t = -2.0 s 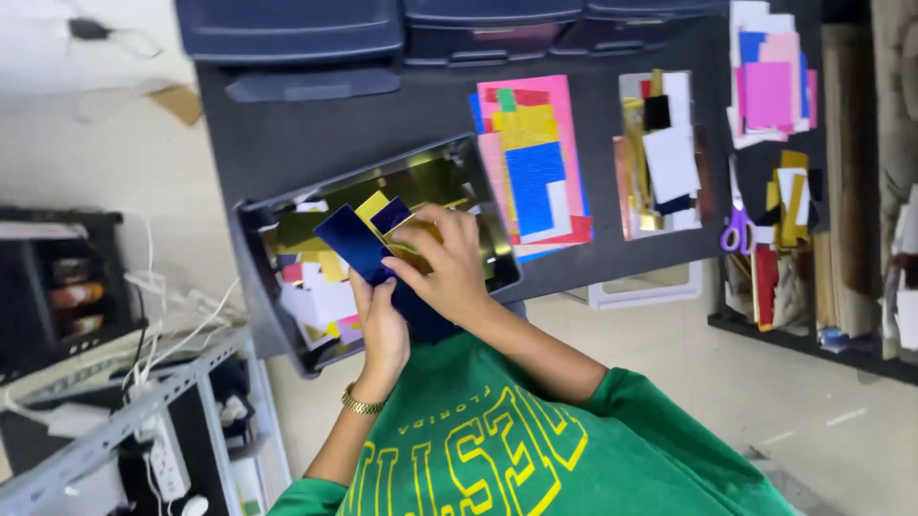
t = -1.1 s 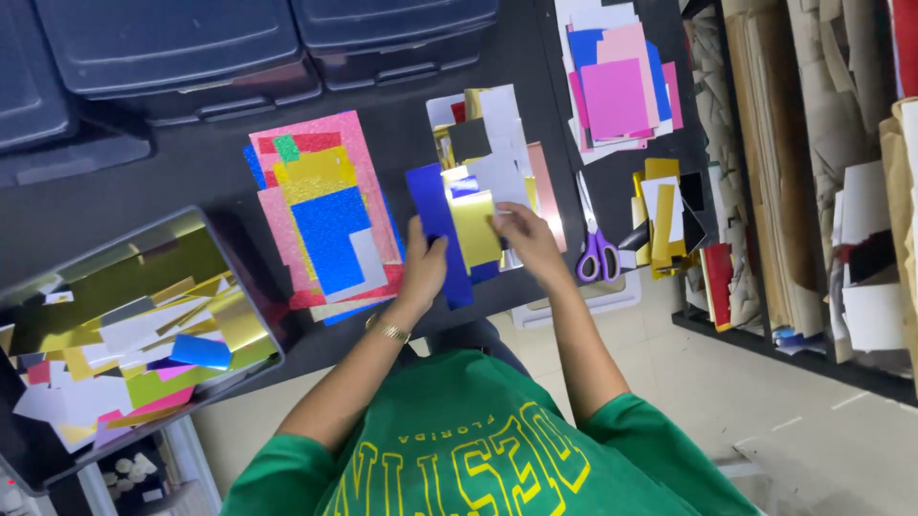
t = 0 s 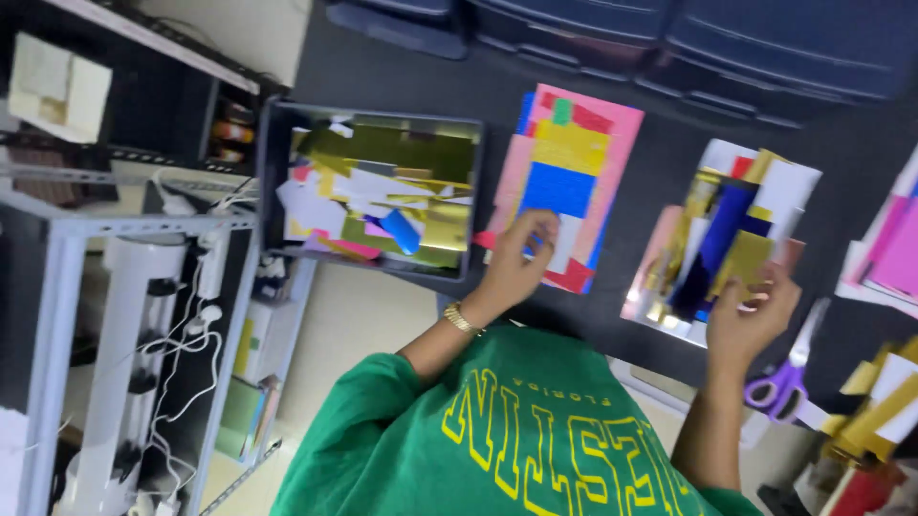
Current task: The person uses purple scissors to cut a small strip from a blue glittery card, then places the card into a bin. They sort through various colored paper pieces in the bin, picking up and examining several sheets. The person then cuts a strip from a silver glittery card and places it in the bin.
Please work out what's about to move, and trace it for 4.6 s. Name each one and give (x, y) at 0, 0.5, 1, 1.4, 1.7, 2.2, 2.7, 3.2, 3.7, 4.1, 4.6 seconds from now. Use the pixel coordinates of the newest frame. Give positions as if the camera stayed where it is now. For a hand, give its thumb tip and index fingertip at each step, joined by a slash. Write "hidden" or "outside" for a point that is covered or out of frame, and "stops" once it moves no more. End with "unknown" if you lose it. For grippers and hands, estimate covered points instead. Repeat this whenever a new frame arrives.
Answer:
bunch of gold foil cards: hidden hidden hidden (390, 168) (340, 178) (299, 183) (309, 180) (308, 180) (319, 199) (338, 188) (282, 146)
pale gold card with white back: hidden hidden hidden hidden (393, 147) (382, 149) (383, 169) (372, 186) (320, 246) (300, 237) (308, 201)
small pink foil square: hidden hidden hidden hidden (377, 138) (400, 145) (404, 146) (396, 156) (321, 217) (318, 207) (277, 164)
left hand: (547, 241)/(555, 228) (347, 155)/(346, 132) (424, 174)/(423, 139) (388, 184)/(393, 172) (331, 190)/(352, 181) (297, 188)/(308, 169) (299, 193)/(308, 173) (307, 197)/(305, 177) (298, 199)/(310, 167) (330, 205)/(334, 163) (285, 162)/(277, 134)
right hand: (739, 279)/(760, 263) (421, 181)/(415, 160) (434, 197)/(438, 174) (428, 192)/(430, 182) (335, 211)/(331, 197) (386, 157)/(428, 138) (400, 182)/(427, 147) (415, 174)/(412, 164) (359, 215)/(354, 214) (350, 226)/(348, 176) (379, 205)/(371, 217)

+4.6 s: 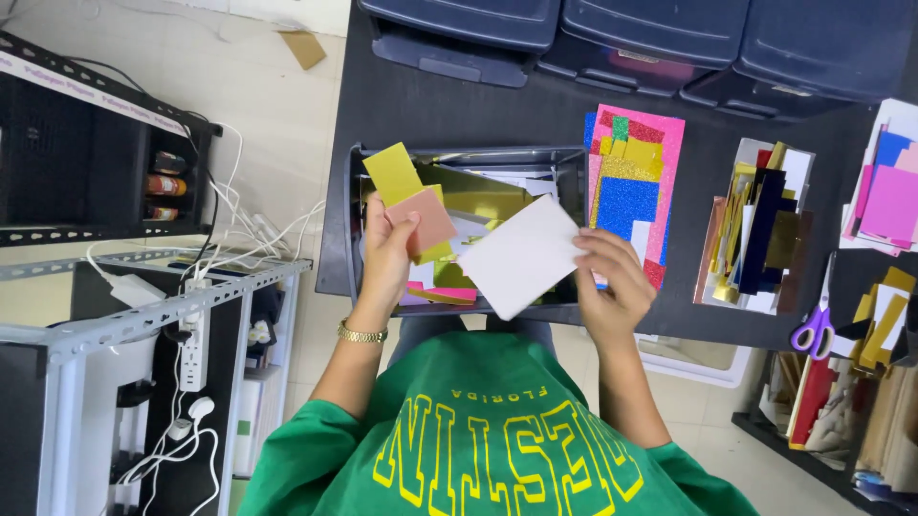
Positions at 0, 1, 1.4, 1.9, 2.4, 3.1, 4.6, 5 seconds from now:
bunch of gold foil cards: (409, 201) (471, 232) (472, 253) (395, 264) (356, 167) (403, 155) (449, 153) (393, 151)
pale gold card with white back: (522, 257) (491, 205) (487, 227) (405, 234) (363, 134) (438, 145) hidden hidden
small pink foil square: (422, 222) (490, 242) (480, 262) (413, 271) (368, 176) hidden hidden hidden
long gold foil sheet: (480, 193) (480, 193) (480, 193) (456, 167) (478, 165) (381, 142) (409, 98) (350, 99)
silver foil sheet: hidden hidden hidden hidden hidden hidden (451, 161) (398, 155)
left hand: (416, 217)/(399, 189) (462, 252)/(453, 226) (469, 275)/(457, 244) (409, 278)/(373, 254) (381, 196)/(320, 183) (418, 182)/(382, 168) (460, 162)/(428, 148) (408, 165)/(378, 148)
right hand: (573, 247)/(572, 260) (508, 252)/(519, 237) (497, 258)/(496, 244) (488, 218)/(484, 173) (522, 219)/(519, 162) (487, 180)/(486, 152) (483, 168)/(496, 163) (501, 219)/(500, 179)

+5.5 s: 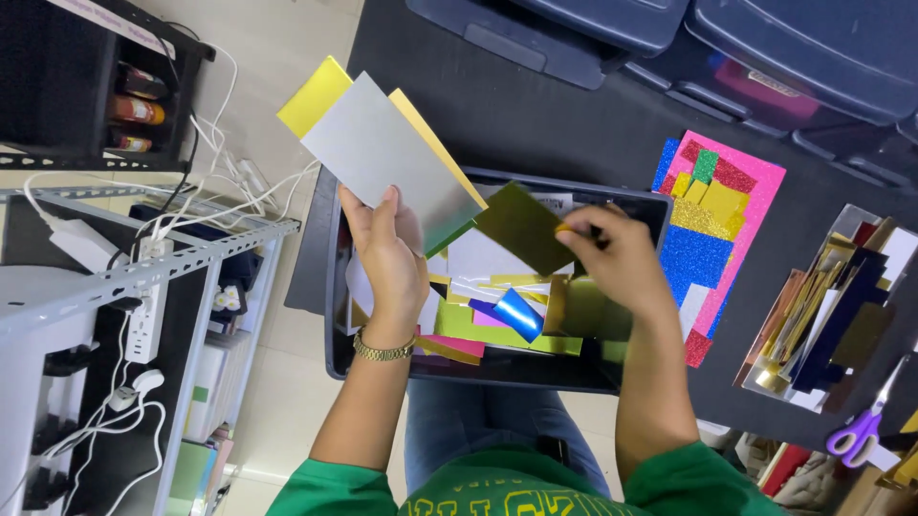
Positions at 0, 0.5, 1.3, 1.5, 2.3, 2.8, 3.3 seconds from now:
bunch of gold foil cards: (384, 158) (451, 165) (440, 170) (430, 173) (444, 179) (459, 170) (462, 187)
long gold foil sheet: (316, 97) (418, 95) (392, 95) (377, 95) (402, 93) (434, 102) (449, 105)
silver foil sheet: (390, 165) (424, 142) (420, 112) (406, 110) (429, 112) (460, 119) (475, 129)
gold foil rectangle: (525, 228) (487, 188) (445, 188) (436, 189) (456, 197) (475, 159) (484, 167)
small gold foil piece: hidden hidden (569, 232) (569, 234) (578, 221) (467, 194) (482, 223)
left hand: (393, 189)/(353, 157) (449, 195)/(429, 157) (455, 196)/(417, 159) (446, 195)/(406, 159) (459, 196)/(419, 153) (449, 201)/(434, 166) (466, 209)/(458, 171)
right hand: (559, 239)/(561, 227) (521, 226)/(538, 203) (588, 252)/(588, 216) (551, 267)/(564, 209) (600, 225)/(595, 206) (470, 246)/(458, 225) (527, 220)/(548, 185)

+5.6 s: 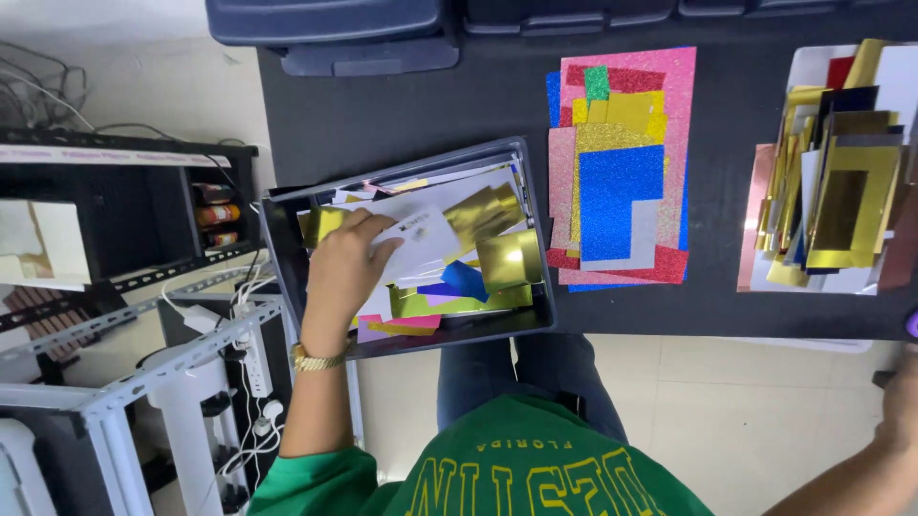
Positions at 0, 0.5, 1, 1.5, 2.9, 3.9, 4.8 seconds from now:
silver glitter card: (423, 229) (462, 286) (565, 359) (791, 314) outside outside outside
purple scissors: (911, 322) (911, 322) (911, 322) (911, 322) outside outside outside
left hand: (402, 246)/(397, 232) (433, 302)/(403, 277) (458, 399)/(424, 329) (716, 352)/(749, 293) outside outside outside
right hand: (916, 338)/outside (573, 362)/(584, 301) (662, 360)/(691, 334) outside outside/(877, 496) outside/(890, 505) outside/(889, 508)

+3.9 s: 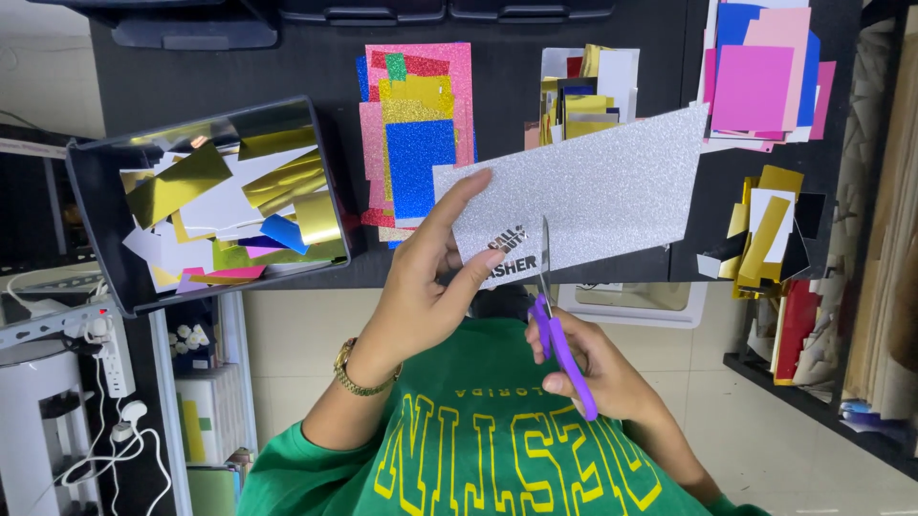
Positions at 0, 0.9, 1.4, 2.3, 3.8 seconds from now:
silver glitter card: (581, 198) (574, 192) (571, 183) (594, 213) (535, 303)
purple scissors: (554, 327) (551, 317) (551, 310) (558, 305) (586, 355)
left hand: (497, 257)/(485, 182) (497, 253)/(480, 178) (500, 247)/(478, 170) (510, 263)/(502, 191) (448, 292)/(486, 230)
right hand: (545, 382)/(527, 343) (533, 366)/(534, 350) (532, 354)/(538, 345) (528, 340)/(527, 330) (596, 409)/(595, 391)

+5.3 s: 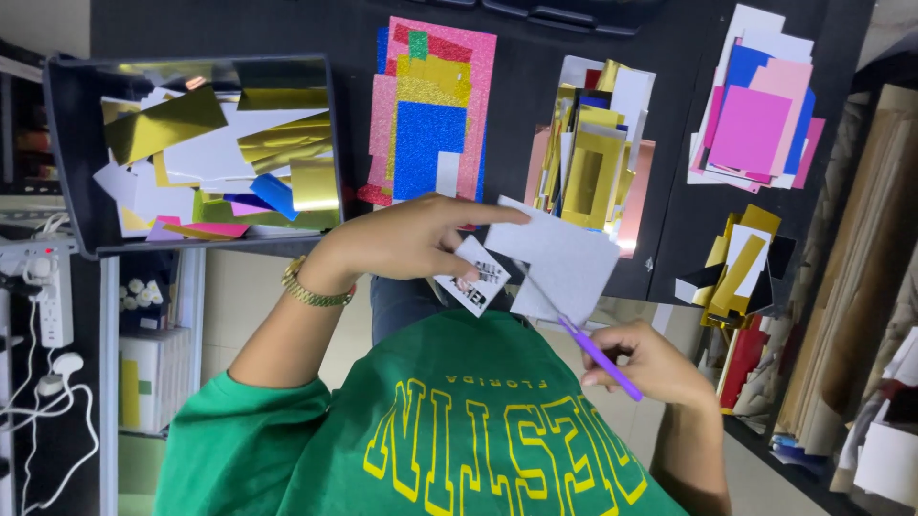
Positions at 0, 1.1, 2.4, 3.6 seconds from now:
silver glitter card: (552, 262) (425, 141) stops
purple scissors: (579, 338) (662, 262) stops
lettered silver glitter scrap: (473, 277) (428, 221) (594, 340) hidden
left hand: (464, 254)/(494, 188) (421, 222)/(390, 173) (490, 323)/(528, 265) (482, 240)/(503, 224)
right hand: (579, 387)/(586, 378) (620, 265)/(623, 257) (588, 343)/(587, 347) (527, 312)/(521, 312)

